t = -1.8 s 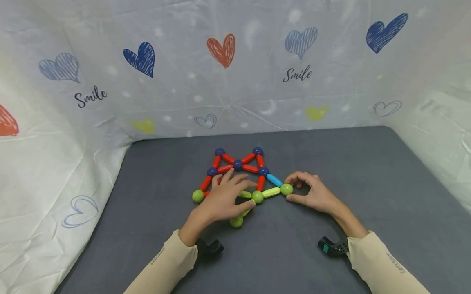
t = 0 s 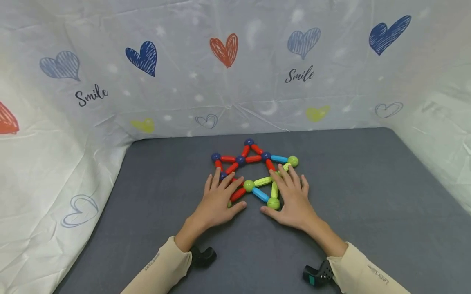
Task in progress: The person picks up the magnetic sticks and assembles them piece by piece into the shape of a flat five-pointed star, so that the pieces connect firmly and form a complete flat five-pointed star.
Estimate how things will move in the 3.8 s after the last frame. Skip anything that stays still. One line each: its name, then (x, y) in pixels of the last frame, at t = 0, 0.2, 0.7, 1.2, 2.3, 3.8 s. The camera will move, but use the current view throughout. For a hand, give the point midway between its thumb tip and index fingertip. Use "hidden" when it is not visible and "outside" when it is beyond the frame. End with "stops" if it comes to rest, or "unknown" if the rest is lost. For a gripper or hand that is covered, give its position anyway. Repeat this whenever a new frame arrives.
green magnetic ball: (293, 162) (280, 147) (256, 147) (256, 151) (252, 154) (251, 155)
magnetic stick-and-ball star: (250, 173) (252, 173) (255, 185) (255, 191) stops
left hand: (243, 191) (252, 200) (247, 197) (245, 194) (241, 185) (212, 186)
right hand: (264, 189) (283, 177) (271, 185) (267, 189) (265, 183) (290, 180)

